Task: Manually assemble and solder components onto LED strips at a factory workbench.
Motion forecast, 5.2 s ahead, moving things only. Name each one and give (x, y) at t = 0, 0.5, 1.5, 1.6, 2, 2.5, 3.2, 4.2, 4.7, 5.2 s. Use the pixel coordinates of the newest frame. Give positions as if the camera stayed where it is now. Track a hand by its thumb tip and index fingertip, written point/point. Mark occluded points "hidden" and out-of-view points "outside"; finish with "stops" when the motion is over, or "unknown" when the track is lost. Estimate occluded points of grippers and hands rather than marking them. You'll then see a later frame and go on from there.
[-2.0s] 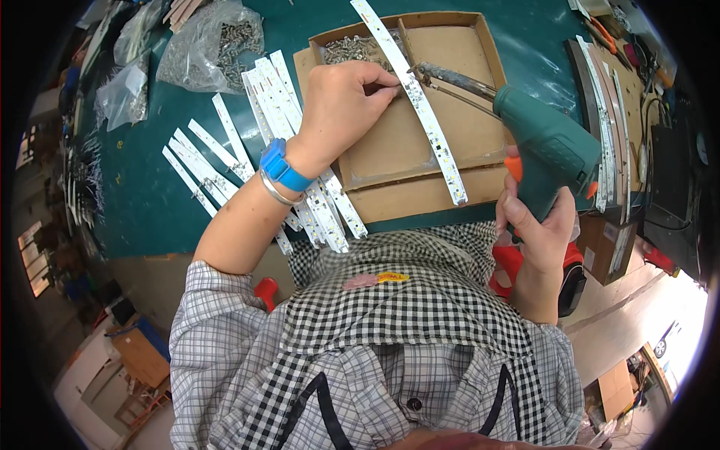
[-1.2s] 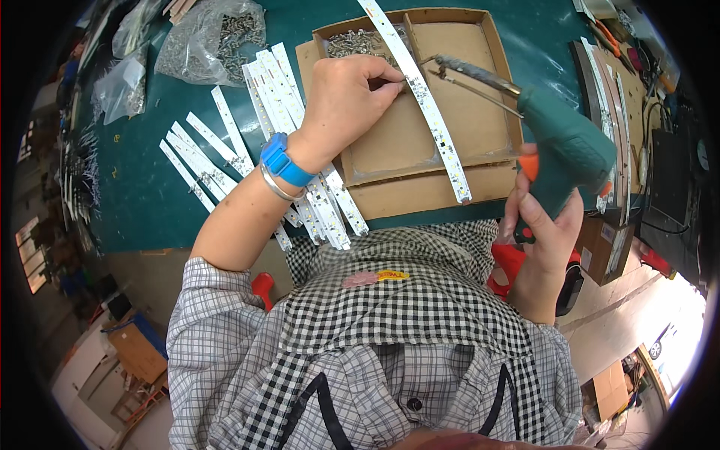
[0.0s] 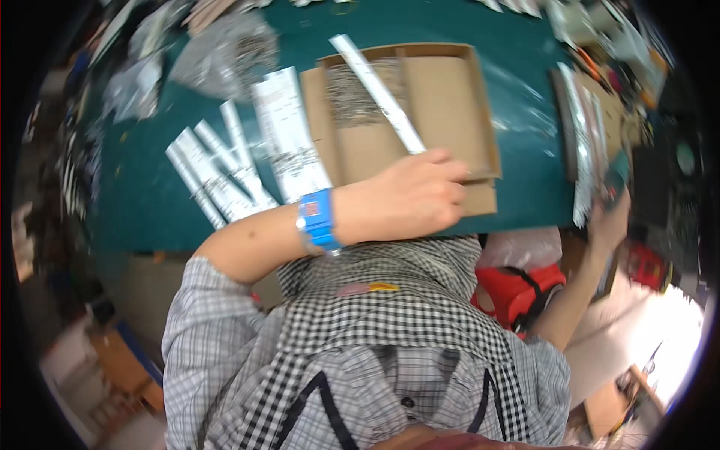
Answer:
green soldering gun: (615, 177) (639, 203) (499, 145) (503, 147) (539, 162) (534, 163) (546, 176) (541, 167) (542, 170) (535, 173)
white LED strip: (390, 108) (309, 132) hidden hidden hidden hidden hidden hidden hidden hidden
white LED strip: hidden (600, 118) (423, 121) stops
small metal component: hidden hidden hidden hidden hidden hidden (451, 198) (413, 112) stops
left hand: (435, 223)/(448, 210) (347, 269)/(342, 262) (364, 162)/(373, 151) (380, 128)/(383, 118) (393, 125)/(390, 118) (399, 146)/(423, 151) (444, 210)/(444, 190) (402, 110)/(405, 103) stops
right hand: (601, 193)/(622, 180) (585, 211)/(615, 197) (459, 183)/(480, 164) (459, 184)/(480, 169) (487, 187)/(502, 184) (477, 188)/(492, 185) (462, 203)/(486, 177) (470, 198)/(503, 164) (479, 199)/(512, 160) (488, 216)/(503, 174)

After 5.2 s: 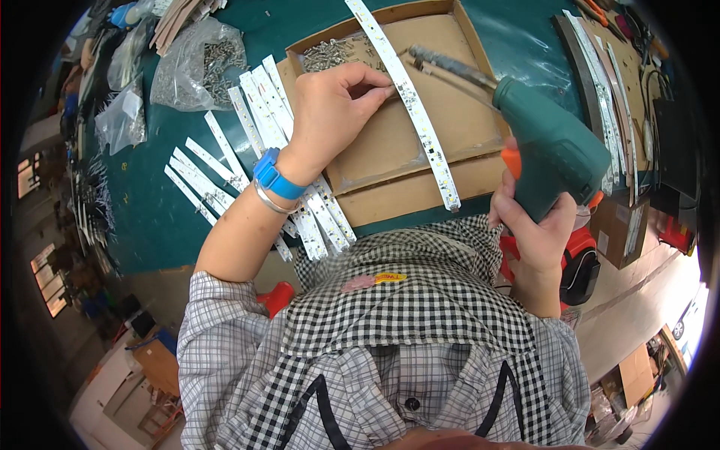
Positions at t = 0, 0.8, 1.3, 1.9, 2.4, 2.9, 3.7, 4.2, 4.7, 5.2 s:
green soldering gun: (549, 141) (546, 142) (667, 179) (637, 137) (638, 130) (659, 180) (546, 139) (539, 142) (531, 136) (565, 166)
white LED strip: (411, 99) (411, 99) (411, 99) (402, 90) (292, 135) (295, 143) hidden hidden hidden hidden
white LED strip: hidden hidden hidden hidden hidden (538, 81) (426, 92) (424, 93) (405, 98) (406, 96)
left hand: (385, 89)/(384, 80) (384, 89)/(383, 81) (379, 90)/(378, 82) (441, 213)/(464, 196) (358, 270)/(352, 261) (331, 264)/(341, 251) (367, 90)/(366, 83) (371, 92)/(369, 82) (358, 90)/(357, 80) (349, 101)/(348, 96)
right hand: (497, 196)/(511, 145) (503, 197)/(514, 156) (613, 185)/(645, 156) (616, 155)/(642, 144) (618, 151)/(638, 141) (583, 186)/(626, 159) (482, 166)/(504, 152) (474, 166)/(494, 156) (465, 166)/(490, 153) (484, 193)/(522, 149)

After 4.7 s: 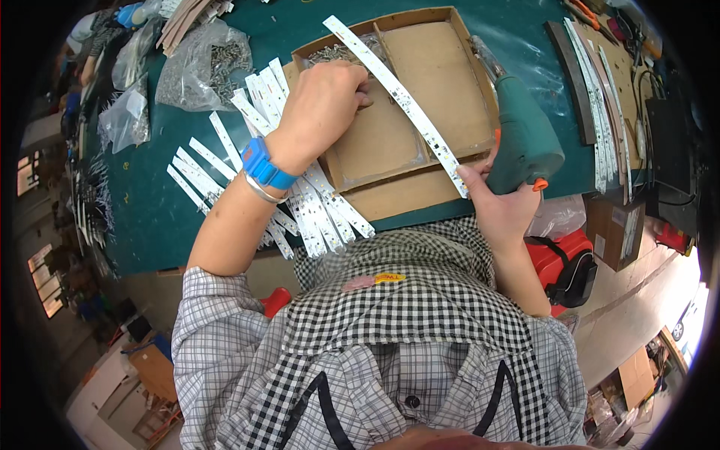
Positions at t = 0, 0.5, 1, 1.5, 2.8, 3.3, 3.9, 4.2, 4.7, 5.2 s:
green soldering gun: (524, 135) (557, 162) (561, 161) (559, 155) (525, 134) (541, 143) (531, 145) (525, 149) (524, 139) (534, 128)
small metal component: hidden hidden hidden (382, 106) (437, 180) (436, 185) (437, 188) (434, 189) (438, 180) (393, 92)
left hand: (359, 95)/(358, 85) (350, 105)/(349, 100) (366, 114)/(362, 105) (374, 108)/(374, 97) (430, 202)/(423, 177) (439, 203)/(424, 181) (438, 200)/(426, 185) (437, 203)/(424, 188) (419, 191)/(421, 181) (383, 93)/(382, 88)
right hand: (462, 166)/(485, 152) (480, 191)/(515, 147) (484, 192)/(524, 142) (488, 189)/(527, 138) (451, 182)/(463, 174) (441, 196)/(473, 122) (441, 196)/(460, 156) (442, 191)/(458, 180) (447, 179)/(461, 165) (482, 175)/(503, 129)

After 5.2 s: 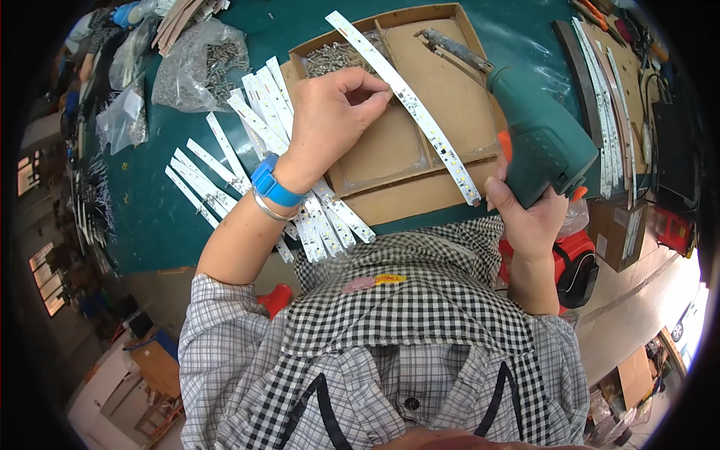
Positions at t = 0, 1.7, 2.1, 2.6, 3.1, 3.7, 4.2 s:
green soldering gun: (540, 133) (550, 148) (656, 179) (629, 143) (630, 141) (655, 195) (536, 150)
white LED strip: (411, 101) (411, 101) (411, 101) (411, 101) (284, 135) hidden hidden
white LED strip: hidden hidden hidden hidden hidden (573, 78) (418, 106)
left hand: (384, 94)/(382, 87) (382, 99)/(381, 89) (377, 99)/(378, 91) (441, 202)/(466, 185) (368, 266)/(380, 247) (341, 227)/(362, 219) (385, 103)/(387, 92)
right hand: (485, 180)/(508, 133) (508, 204)/(514, 157) (596, 194)/(626, 153) (608, 161)/(636, 154) (607, 158)/(633, 150) (588, 182)/(629, 166) (472, 183)/(492, 169)

